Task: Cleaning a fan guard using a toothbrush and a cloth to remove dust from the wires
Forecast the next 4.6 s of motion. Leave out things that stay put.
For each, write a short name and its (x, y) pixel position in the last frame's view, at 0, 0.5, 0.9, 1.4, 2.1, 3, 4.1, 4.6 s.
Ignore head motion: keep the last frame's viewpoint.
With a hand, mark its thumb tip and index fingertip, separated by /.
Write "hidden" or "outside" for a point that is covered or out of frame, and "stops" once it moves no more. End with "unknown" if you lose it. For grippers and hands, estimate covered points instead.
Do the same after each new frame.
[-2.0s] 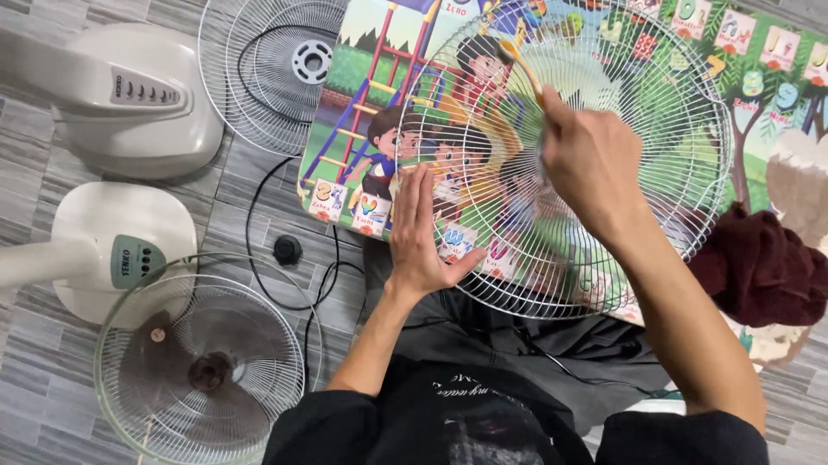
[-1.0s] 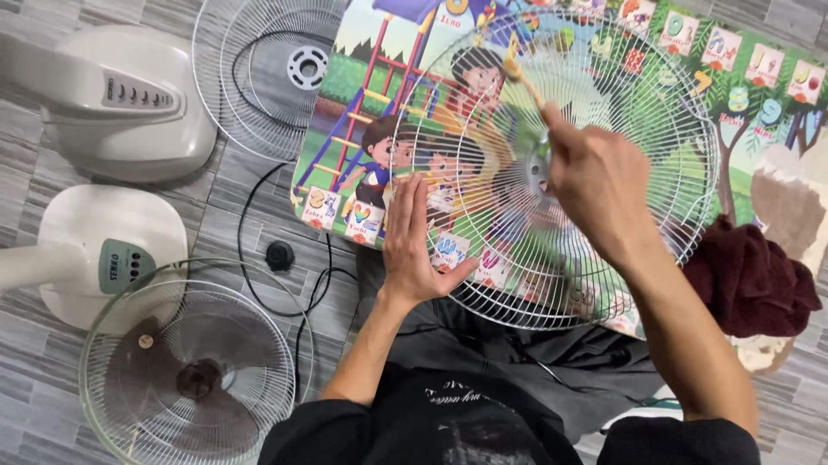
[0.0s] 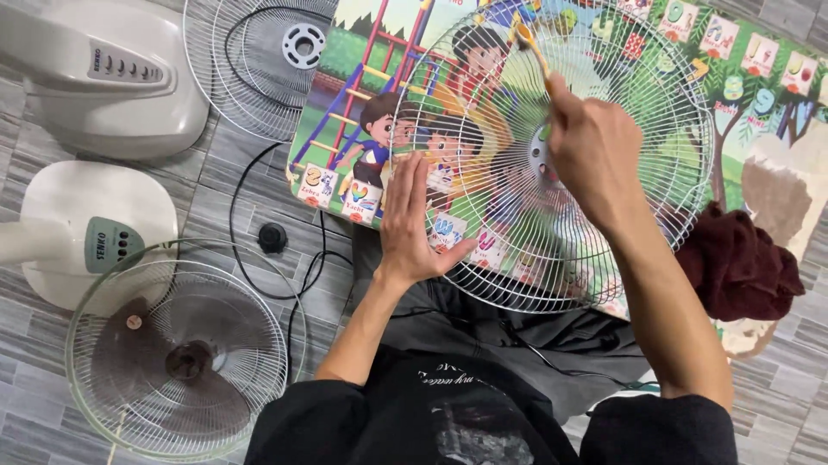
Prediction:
orange and white toothbrush: (547, 80) (556, 100) (545, 89) (543, 103) (801, 341) (749, 374) hidden hidden
dark maroon cloth: (737, 265) (737, 265) (737, 265) (737, 265) (737, 265) (692, 287) (727, 355) (736, 344)
white wire fan guard: (554, 151) (558, 151) (556, 162) (560, 181) (554, 206) (595, 235) stops
left hand: (479, 237)/(427, 162) (475, 235)/(424, 159) (477, 243)/(422, 163) (470, 254)/(416, 180) (463, 270)/(412, 212) (727, 342)/(702, 310) (812, 394)/(821, 328) outside/(802, 368)
right hand: (557, 104)/(550, 86) (556, 113)/(554, 88) (547, 122)/(543, 87) (548, 118)/(560, 111) (774, 347)/(783, 335) (708, 383)/(714, 382) (717, 391)/(706, 383) (736, 395)/(714, 400)

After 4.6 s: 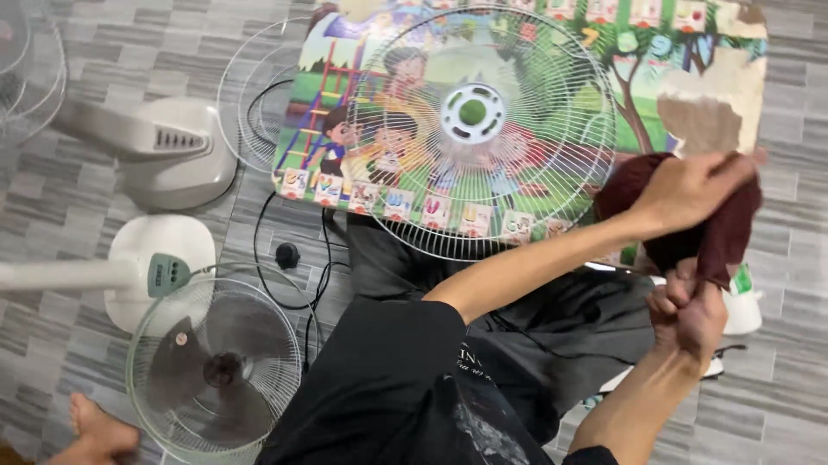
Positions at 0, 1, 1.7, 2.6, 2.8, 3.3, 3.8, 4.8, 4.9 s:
dark maroon cloth: (686, 213) (669, 154) stops
white wire fan guard: (472, 115) (451, 103) stops
left hand: (752, 177)/(728, 194) (439, 120)/(385, 63) (448, 126)/(389, 70) stops
right hand: (711, 266)/(692, 278) (446, 81)/(443, 65) (445, 81)/(443, 72) (449, 78)/(451, 71) (448, 83)/(450, 76) (438, 84)/(435, 69) (439, 81)/(436, 71) (449, 83)/(444, 70) (441, 80)/(440, 70)

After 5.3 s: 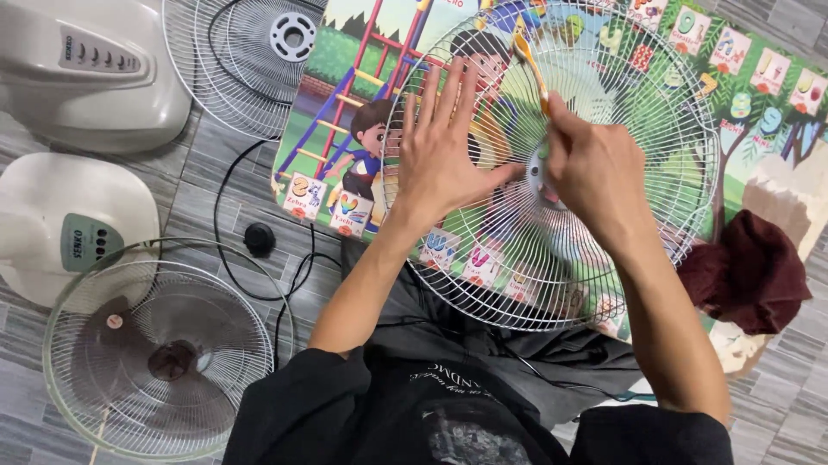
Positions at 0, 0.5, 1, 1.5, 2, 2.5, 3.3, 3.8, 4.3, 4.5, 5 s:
orange and white toothbrush: (545, 101) (546, 111) (548, 105) (553, 106) (556, 124) (548, 99) (547, 89) (547, 121) (541, 92) (549, 116) (780, 263)
right hand: (555, 124)/(553, 105) (556, 133)/(550, 108) (560, 129)/(552, 104) (559, 134)/(554, 108) (565, 139)/(562, 120) (556, 118)/(549, 108) (553, 122)/(555, 111) (551, 146)/(561, 103) (541, 122)/(551, 93) (553, 140)/(559, 108) (761, 284)/(778, 264)

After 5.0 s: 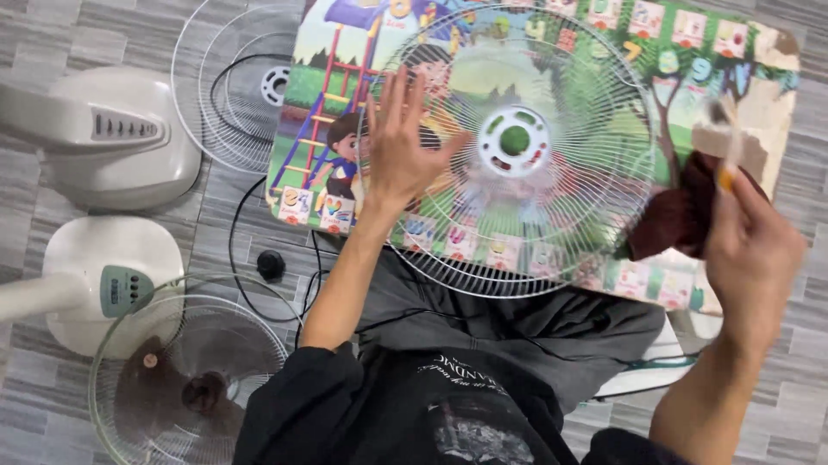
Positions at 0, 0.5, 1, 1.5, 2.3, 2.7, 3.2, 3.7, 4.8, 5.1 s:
orange and white toothbrush: (727, 174) (705, 314) (711, 317) (682, 311) (701, 304) (713, 322) (638, 310) (571, 300) (559, 299) (559, 308)
dark maroon cloth: (686, 209) (716, 218) (748, 231) (705, 243) (694, 230) (701, 238) (656, 252) stops
white wire fan guard: (514, 142) (509, 137) (509, 137) (509, 137) (509, 137) (509, 137) (508, 159) (507, 167) stops
left hand: (474, 140)/(422, 76) (647, 250)/(689, 223) (767, 218)/(749, 222) (748, 263)/(700, 274) (766, 235)/(713, 273) (746, 235)/(683, 253) (486, 185)/(494, 153) (486, 199)/(496, 165) stops
right hand: (716, 198)/(726, 177) (697, 339)/(704, 317) (705, 336)/(720, 314) (685, 319)/(688, 294) (711, 312)/(699, 293) (713, 332)/(706, 301) (734, 324)/(743, 312) (575, 313)/(574, 291) (566, 316)/(566, 298) (563, 324)/(564, 304)

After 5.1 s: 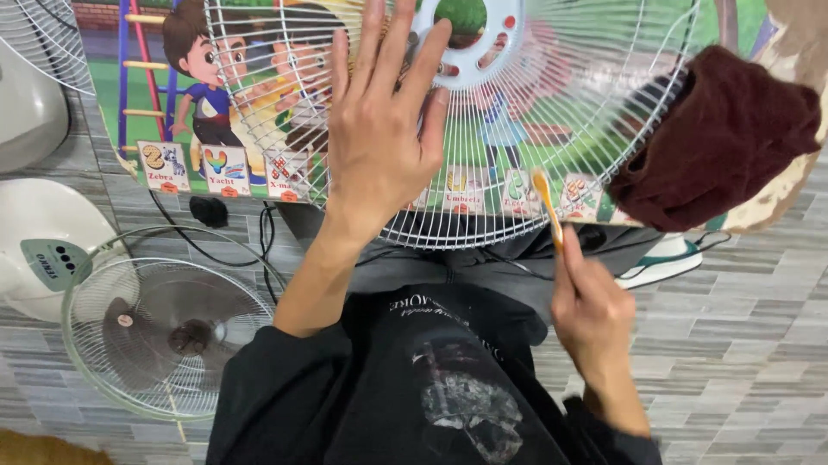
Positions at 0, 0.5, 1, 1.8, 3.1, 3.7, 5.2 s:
orange and white toothbrush: (558, 235) (543, 231) (547, 227) (533, 253) (598, 230) (512, 244) (462, 229)
white wire fan guard: (461, 28) (463, 31) (461, 34) (464, 27) (472, 46) (469, 48) hidden
left hand: (442, 91)/(447, 23) (443, 89)/(450, 22) (444, 86)/(449, 18) (447, 85)/(453, 17) (418, 75)/(426, 15) (397, 63)/(407, 29) unknown
right hand: (561, 255)/(564, 231) (551, 248)/(553, 225) (546, 256)/(551, 228) (538, 269)/(542, 245) (579, 256)/(583, 229) (524, 259)/(523, 231) (482, 251)/(477, 216)

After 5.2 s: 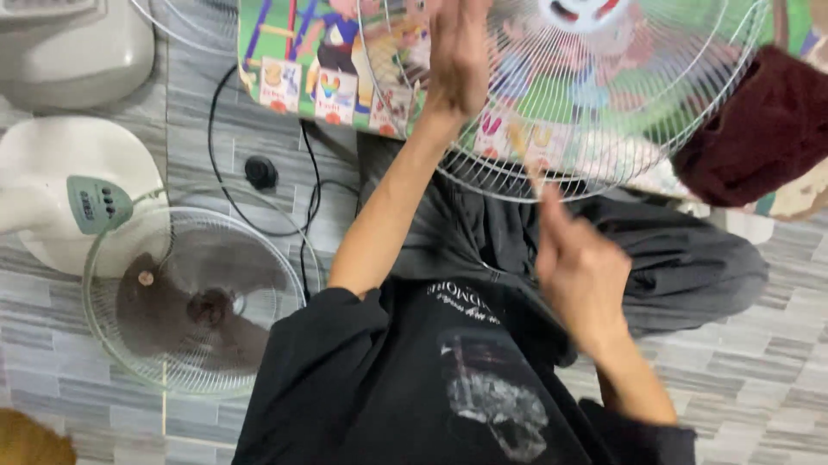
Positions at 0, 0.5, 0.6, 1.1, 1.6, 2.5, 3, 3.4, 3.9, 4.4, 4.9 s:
orange and white toothbrush: (540, 185) (544, 175) (542, 167) (563, 164) (659, 193) (645, 189) (633, 193) (645, 195) (628, 175) (652, 187) (643, 178)
white wire fan guard: hidden outside outside outside outside (558, 4) (552, 10) (549, 10) (548, 8) (547, 10) (546, 16)
right hand: (555, 206)/(556, 172) (561, 193)/(559, 161) (555, 198)/(552, 171) (582, 179)/(572, 148) (672, 207)/(669, 185) (654, 199)/(653, 178) (637, 209)/(640, 181) (648, 212)/(650, 188) (637, 191)/(640, 170) (653, 196)/(656, 179) (646, 187)/(648, 169)

